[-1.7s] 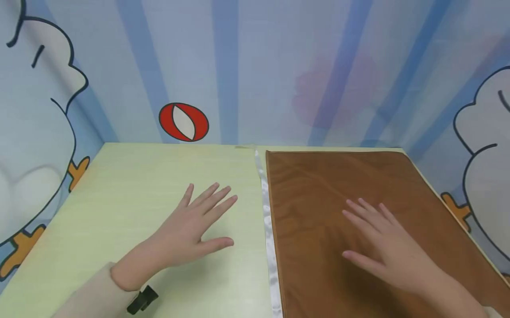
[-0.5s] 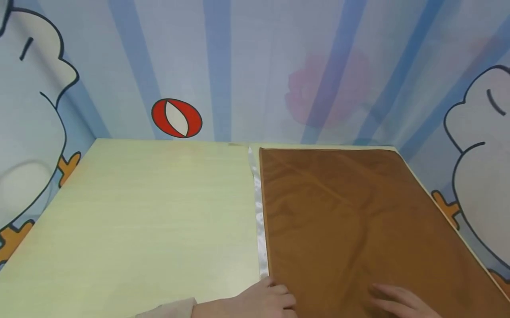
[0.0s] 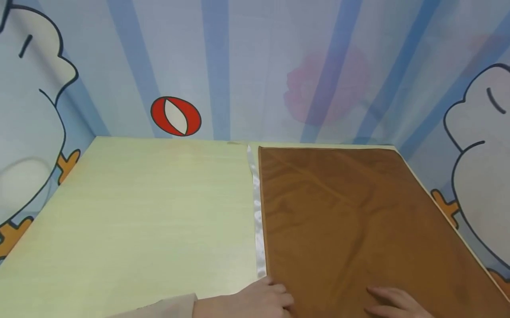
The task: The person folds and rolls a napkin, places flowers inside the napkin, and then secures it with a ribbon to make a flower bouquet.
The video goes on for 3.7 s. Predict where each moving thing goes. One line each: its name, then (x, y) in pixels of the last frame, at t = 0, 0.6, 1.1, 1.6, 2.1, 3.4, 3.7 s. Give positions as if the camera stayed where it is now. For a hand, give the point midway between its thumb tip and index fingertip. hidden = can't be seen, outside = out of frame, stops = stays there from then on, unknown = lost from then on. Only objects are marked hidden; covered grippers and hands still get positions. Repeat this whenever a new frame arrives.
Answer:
brown satin napkin: (355, 226) (356, 224) (357, 222) (361, 220) (368, 218) (382, 203) (388, 199)
left hand: (279, 308) (283, 286) (298, 249) (321, 216) (345, 184) (384, 130) (386, 128)
right hand: (359, 306) (361, 309) (366, 304) (370, 287) (383, 257) (420, 190) (425, 183)

